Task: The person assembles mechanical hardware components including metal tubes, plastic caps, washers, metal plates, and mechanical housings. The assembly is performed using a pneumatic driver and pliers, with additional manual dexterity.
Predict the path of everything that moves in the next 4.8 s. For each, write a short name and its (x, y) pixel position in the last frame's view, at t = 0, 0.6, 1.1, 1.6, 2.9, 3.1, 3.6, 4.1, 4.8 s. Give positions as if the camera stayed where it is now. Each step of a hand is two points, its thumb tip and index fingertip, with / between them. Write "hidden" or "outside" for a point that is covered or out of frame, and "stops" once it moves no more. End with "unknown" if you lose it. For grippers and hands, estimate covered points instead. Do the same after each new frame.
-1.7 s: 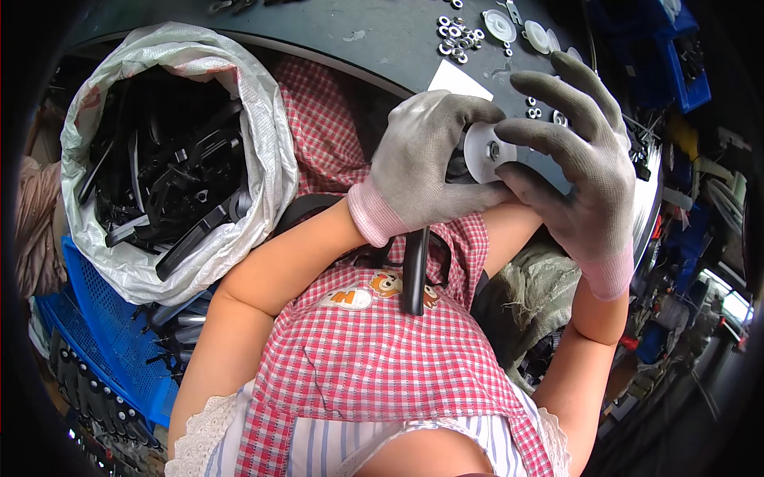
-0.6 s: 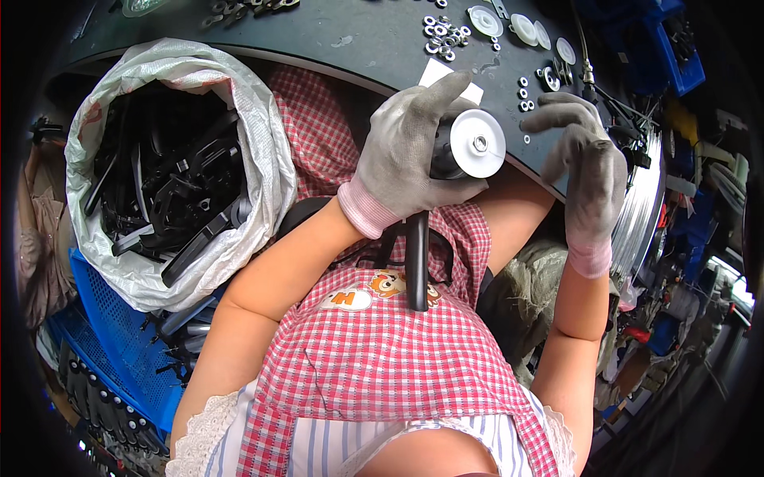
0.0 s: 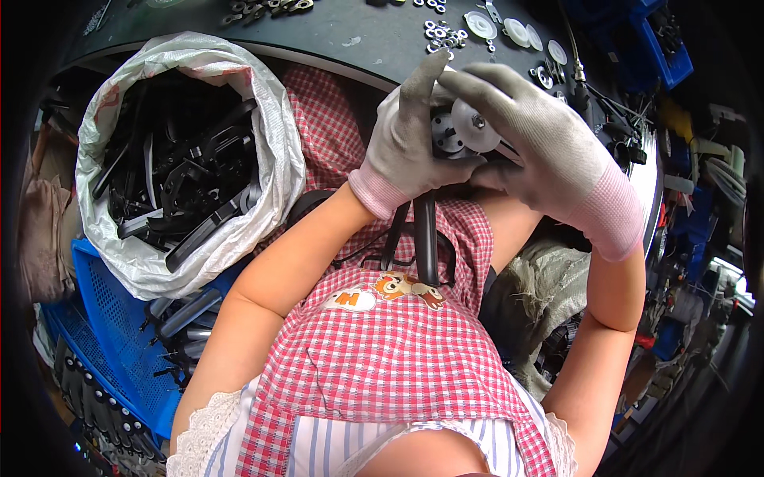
black caulking gun handle with rod and white piston: (444, 141) (442, 140) (449, 173) (706, 346) (555, 115) (541, 111) (613, 101) (560, 140) (503, 194)
small flat metal wrench: (506, 151) (504, 136) hidden hidden hidden hidden hidden hidden hidden
blue plastic crate of tubes: hidden hidden (576, 436) (576, 436) (478, 424) (479, 422) (459, 403) stops
left hand: (484, 158)/(441, 53) (482, 164)/(445, 61) (482, 225)/(471, 129) (536, 276)/(542, 274) (507, 168)/(516, 122) (494, 160)/(504, 117) (546, 116)/(557, 113) (522, 129)/(517, 149) (479, 184)/(457, 180)
right hand: (474, 150)/(467, 91) (482, 134)/(495, 106) (426, 219)/(425, 190) (673, 327)/(680, 327) (418, 366)/(429, 368) (423, 354)/(431, 358) (414, 368)/(419, 366) (414, 394)/(423, 394) (654, 432)/(664, 417)

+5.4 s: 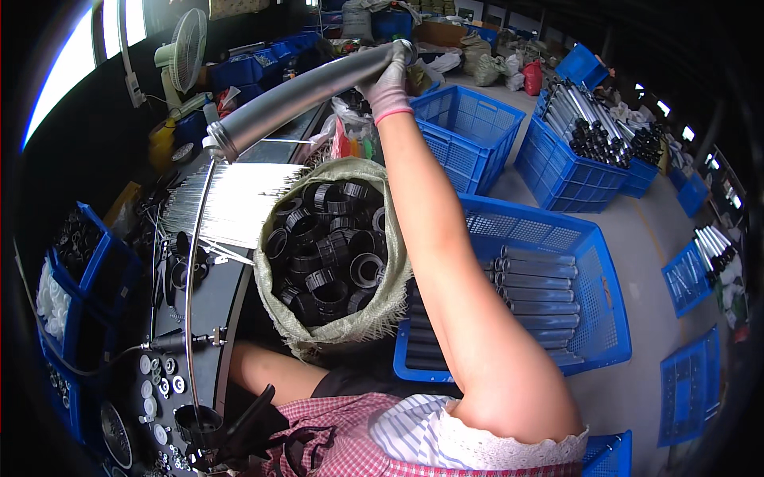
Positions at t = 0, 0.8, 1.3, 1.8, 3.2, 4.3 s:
black caulking gun handle with rod and white piston: (210, 444) (224, 396) (191, 386) (198, 415) outside outside
aluminium tube: (304, 93) (167, 201) (210, 268) (186, 281) (247, 400) (263, 405)
black ribbed end cap: hidden hidden hidden hidden (292, 290) (321, 292)
left hand: (210, 446)/(206, 428) (227, 429)/(219, 412) (184, 395)/(182, 397) (200, 390)/(154, 361) outside outside
right hand: (400, 42)/(372, 46) (183, 335)/(187, 333) (199, 360)/(178, 331) (278, 256)/(276, 234) (328, 326)/(267, 298) (362, 331)/(316, 323)

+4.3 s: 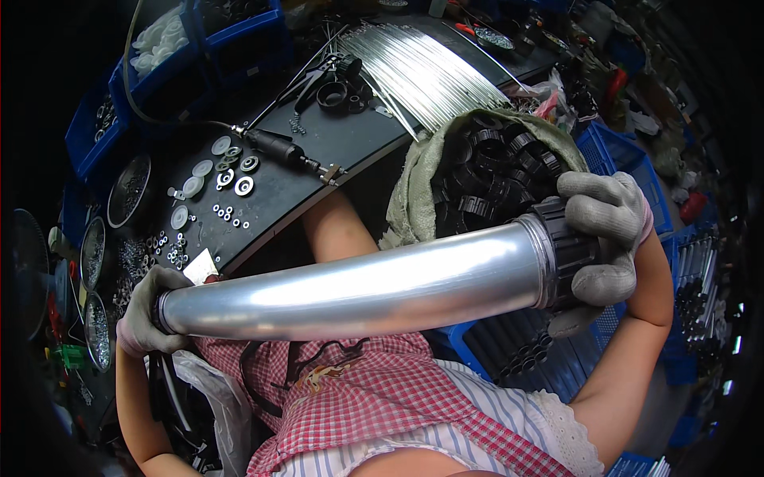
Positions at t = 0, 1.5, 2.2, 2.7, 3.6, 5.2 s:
black caulking gun handle with rod and white piston: (159, 324) (157, 309) hidden outside hidden hidden
aluminium tube: (370, 290) (326, 256) (152, 460) outside hidden hidden
black ribbed end cap: (571, 253) (567, 195) (139, 217) outside hidden hidden
left hand: (185, 343)/(181, 288) (190, 341)/(164, 242) unknown
right hand: (544, 308)/(578, 286) (539, 299)/(584, 237) (140, 226)/(106, 223) outside (162, 421)/(154, 416) (203, 343)/(202, 329)

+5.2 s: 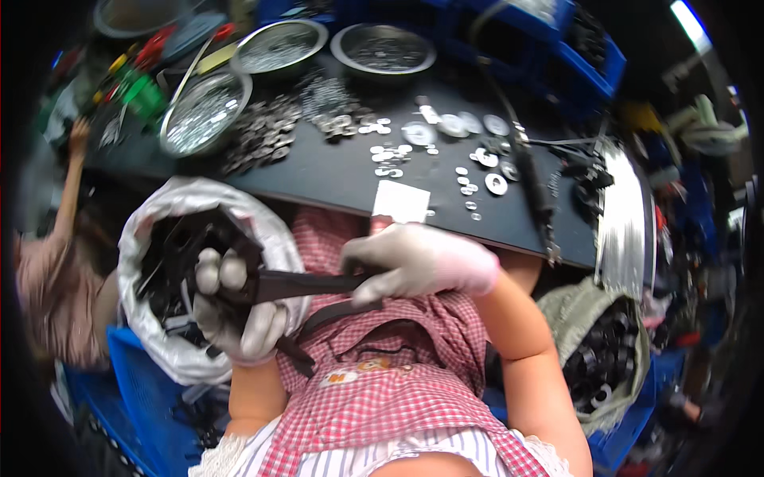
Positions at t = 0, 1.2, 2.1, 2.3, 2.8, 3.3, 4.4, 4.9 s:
black caulking gun handle: (251, 277) (458, 184) (446, 207) (384, 200) (259, 198) (267, 185) (261, 181) (252, 182)
small coil spring: hidden (479, 218) (446, 235) (386, 239) hidden hidden hidden hidden
left hand: (197, 315)/(212, 265) (463, 228)/(451, 200) (429, 246)/(435, 228) (380, 239)/(384, 225) (270, 226)/(269, 221) (274, 200)/(270, 194) (268, 199)/(267, 196) (257, 201)/(260, 197)
right hand: (358, 279)/(358, 259) (481, 227)/(476, 218) (460, 256)/(457, 243) (531, 168)/(527, 161) (537, 66)/(546, 60) (533, 59)/(543, 55) (522, 70)/(526, 64) (543, 78)/(544, 71)

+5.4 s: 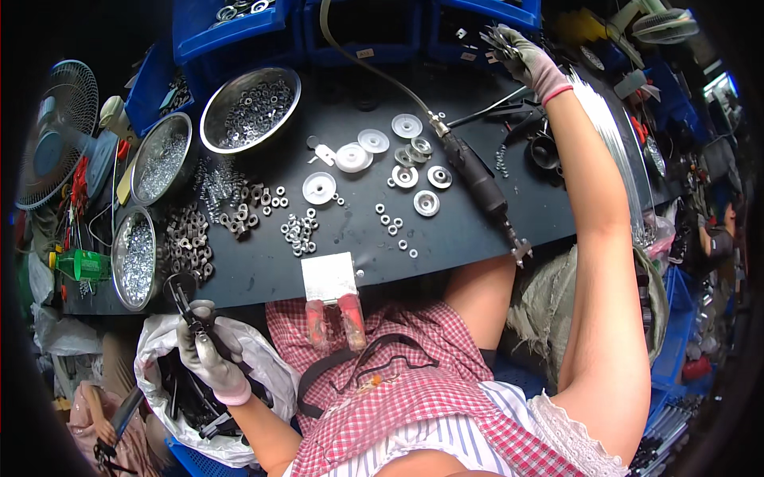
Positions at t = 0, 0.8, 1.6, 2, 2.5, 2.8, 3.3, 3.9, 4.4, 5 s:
black caulking gun handle: (189, 310) (212, 339) (242, 329) (269, 298) (275, 290) (271, 289) (282, 326) (251, 305) (334, 323) (344, 319)
small coil spring: hidden (225, 363) (251, 347) (281, 315) hidden hidden hidden hidden hidden hidden
bunch of flat metal plates: (499, 43) (520, 194) (522, 211) stops
flat metal release plate: hidden hidden hidden (395, 299) (313, 349) (309, 332) (301, 350) (272, 325) (339, 329) (361, 334)
left hand: (198, 332)/(202, 309) (226, 377)/(217, 337) (248, 352)/(256, 328) (274, 321)/(288, 304) (282, 316)/(287, 298) (287, 319)/(285, 297) (313, 374)/(296, 328) (285, 347)/(250, 309) (344, 333)/(300, 302) (350, 326)/(307, 291)
right hand: (497, 30)/(489, 36) (504, 180)/(504, 167) (529, 153)/(526, 149) (377, 266)/(353, 249) (302, 372)/(290, 270) (295, 352)/(288, 264) (298, 301)/(278, 255) (270, 170)/(277, 159) (335, 305)/(320, 302) (354, 306)/(331, 308)

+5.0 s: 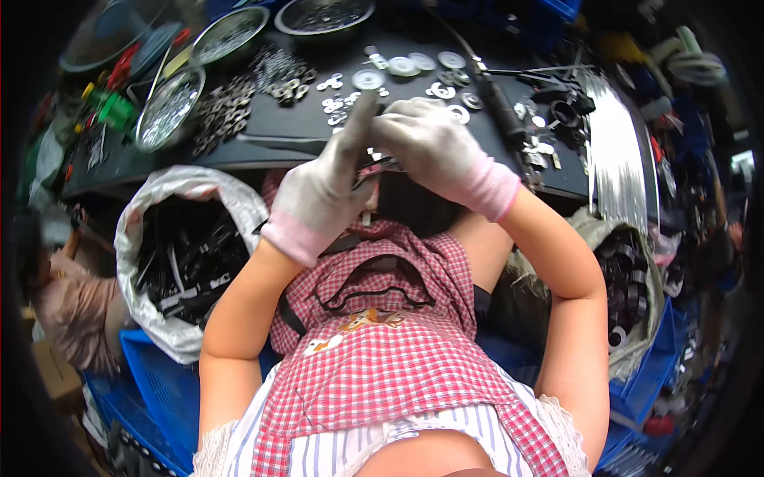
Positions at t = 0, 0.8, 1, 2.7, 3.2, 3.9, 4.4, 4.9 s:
black caulking gun handle: (372, 155) (397, 176) (382, 160) (261, 141) (310, 157) (296, 213) (302, 218) (325, 219)
flat metal release plate: (380, 186) (401, 205) hidden (217, 180) (260, 182) (261, 231) (270, 235) (289, 231)
long steel rod: hidden hidden hidden hidden hidden (455, 209) (438, 227) (439, 242)
left hand: (370, 182)/(360, 95) (384, 197)/(405, 153) (375, 184)/(384, 137) (204, 204)/(288, 116) (215, 191)/(269, 139) (197, 239)/(274, 180) (223, 219)/(305, 182) (252, 204)/(337, 200)
right hand: (384, 149)/(366, 136) (580, 158)/(583, 155) (607, 171)/(611, 163) unknown

